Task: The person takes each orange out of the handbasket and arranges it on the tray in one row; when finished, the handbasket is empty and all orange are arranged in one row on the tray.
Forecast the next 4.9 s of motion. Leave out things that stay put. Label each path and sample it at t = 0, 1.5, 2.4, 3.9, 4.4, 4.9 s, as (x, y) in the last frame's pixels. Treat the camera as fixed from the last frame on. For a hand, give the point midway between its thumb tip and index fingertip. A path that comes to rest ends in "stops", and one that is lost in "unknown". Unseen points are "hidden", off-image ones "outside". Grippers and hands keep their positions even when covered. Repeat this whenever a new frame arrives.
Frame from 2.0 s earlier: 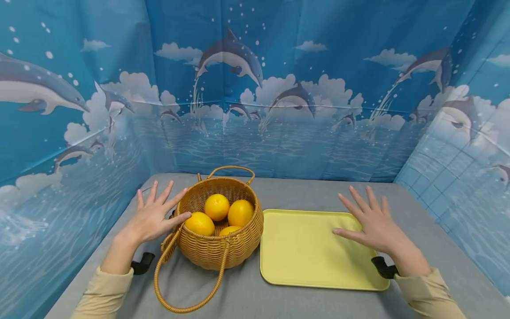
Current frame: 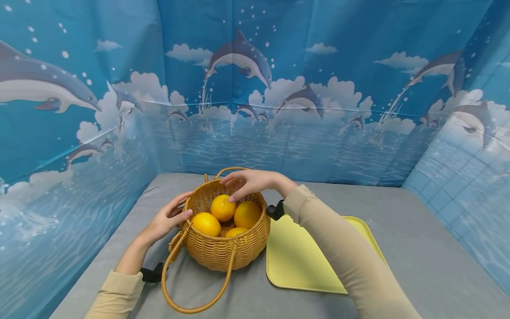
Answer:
right hand: (233, 191) (230, 209) stops

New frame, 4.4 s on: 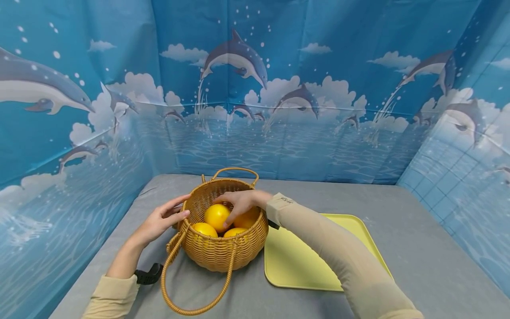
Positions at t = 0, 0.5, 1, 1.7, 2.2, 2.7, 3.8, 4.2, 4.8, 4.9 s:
orange: (218, 217) (217, 216) (218, 215) (218, 214) (218, 213) (218, 212) (280, 194) (281, 207) (277, 212) (277, 213)
right hand: (226, 213) (226, 212) (226, 214) (225, 214) (225, 215) (224, 214) (289, 191) (289, 204) (286, 210) (287, 210)

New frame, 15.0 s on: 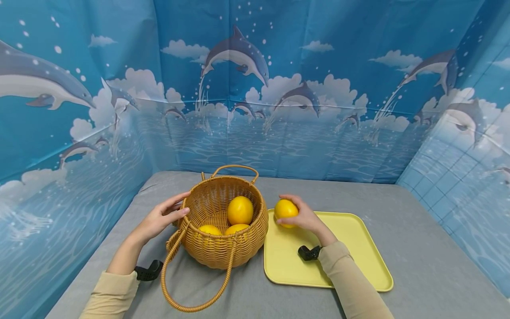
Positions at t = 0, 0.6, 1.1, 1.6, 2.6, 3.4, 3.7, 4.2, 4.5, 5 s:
right hand: (287, 208) (292, 211) (291, 211) (287, 213) (287, 211) (289, 207) (291, 203) (289, 184) (271, 182) (242, 199)

